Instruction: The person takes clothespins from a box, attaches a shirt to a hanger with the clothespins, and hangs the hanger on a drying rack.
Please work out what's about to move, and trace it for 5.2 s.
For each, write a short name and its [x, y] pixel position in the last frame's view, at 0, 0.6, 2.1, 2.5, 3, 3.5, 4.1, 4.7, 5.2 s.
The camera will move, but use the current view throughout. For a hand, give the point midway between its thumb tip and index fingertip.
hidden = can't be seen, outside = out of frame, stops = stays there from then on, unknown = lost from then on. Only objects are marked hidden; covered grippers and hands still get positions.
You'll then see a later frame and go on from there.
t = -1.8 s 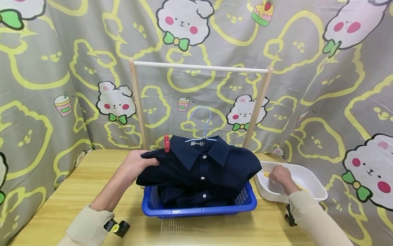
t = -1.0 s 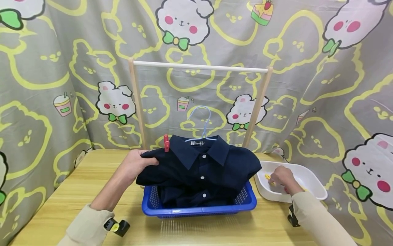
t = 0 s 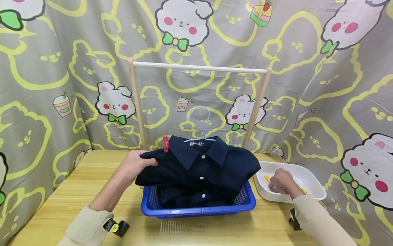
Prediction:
yellow clothespin: [268, 175] [269, 173] [264, 152] [258, 145] [249, 139] [242, 137] [237, 142] [234, 144] [233, 146]

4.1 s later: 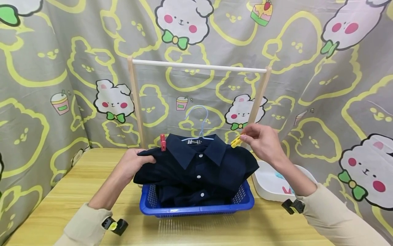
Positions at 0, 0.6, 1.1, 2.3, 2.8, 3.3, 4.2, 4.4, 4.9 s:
right hand: [242, 136] [238, 137] [235, 138] [231, 138] [231, 136] [238, 130] [244, 147] [243, 149] [239, 151]

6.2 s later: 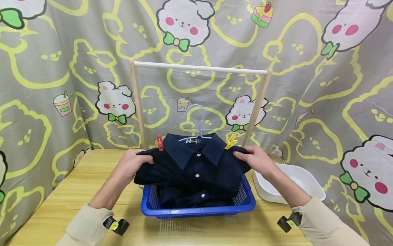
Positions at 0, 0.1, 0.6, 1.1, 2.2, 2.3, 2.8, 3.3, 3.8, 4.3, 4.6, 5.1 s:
navy shirt on a light blue hanger with a red clothespin: [197, 169] [197, 169] [197, 170] [197, 170] [199, 167] [199, 167] [201, 165] stops
yellow clothespin: [232, 141] [232, 141] [232, 143] [233, 141] [235, 139] [236, 138] [241, 134] stops
left hand: [151, 162] [151, 162] [150, 162] [151, 161] [152, 156] [152, 154] [138, 147] [130, 141] [131, 112] [140, 102] [141, 105] [141, 105]
right hand: [235, 156] [234, 156] [237, 155] [238, 153] [239, 152] [240, 151] [244, 148] stops

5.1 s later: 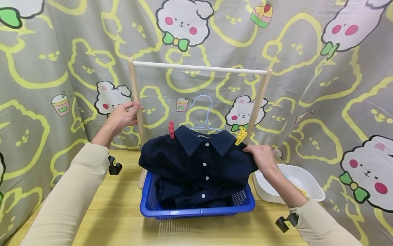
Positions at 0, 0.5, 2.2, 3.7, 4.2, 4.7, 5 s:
navy shirt on a light blue hanger with a red clothespin: [201, 165] [201, 165] hidden hidden hidden [232, 154] [232, 153]
yellow clothespin: [241, 136] [240, 135] hidden hidden hidden [291, 118] [291, 118]

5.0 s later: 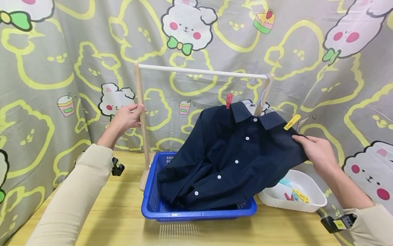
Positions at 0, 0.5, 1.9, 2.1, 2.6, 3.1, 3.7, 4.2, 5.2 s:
left hand: [144, 107] [143, 106] [153, 173] stops
right hand: [299, 139] [297, 138] [294, 137] [294, 136] [295, 135] [294, 137] [295, 132] [294, 127] [290, 113]

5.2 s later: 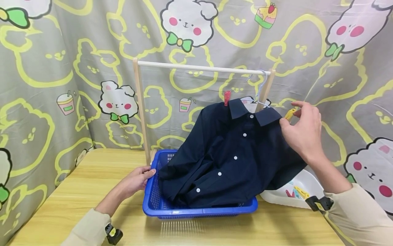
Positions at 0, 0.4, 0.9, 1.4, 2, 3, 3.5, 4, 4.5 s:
right hand: [292, 110] [287, 106] [271, 108] [234, 122] [198, 145] [188, 193] unknown

